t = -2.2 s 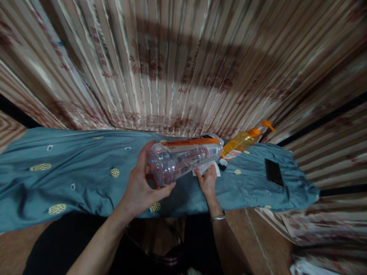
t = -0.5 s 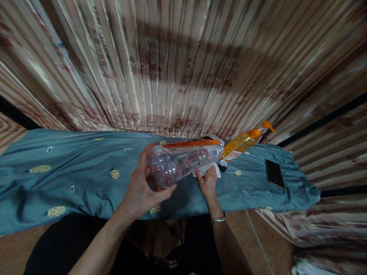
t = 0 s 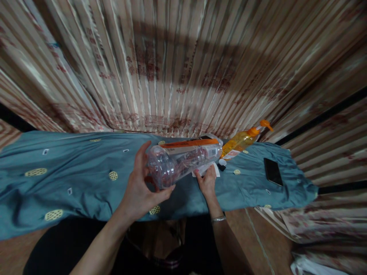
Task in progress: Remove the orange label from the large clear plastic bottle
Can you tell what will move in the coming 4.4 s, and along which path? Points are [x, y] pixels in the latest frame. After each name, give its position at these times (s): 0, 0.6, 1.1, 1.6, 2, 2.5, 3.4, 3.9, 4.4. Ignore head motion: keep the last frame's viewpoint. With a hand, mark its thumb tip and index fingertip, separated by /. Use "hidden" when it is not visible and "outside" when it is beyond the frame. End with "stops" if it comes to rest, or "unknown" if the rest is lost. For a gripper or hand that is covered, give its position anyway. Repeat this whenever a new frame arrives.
left hand: [175, 184]/[152, 143] [174, 182]/[155, 150] stops

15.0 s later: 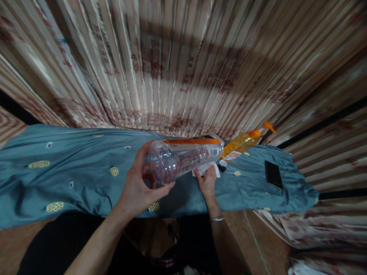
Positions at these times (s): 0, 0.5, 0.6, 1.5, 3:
left hand: [175, 180]/[158, 145] [174, 180]/[157, 145] [175, 180]/[157, 144] [175, 180]/[150, 138] [174, 179]/[150, 145]

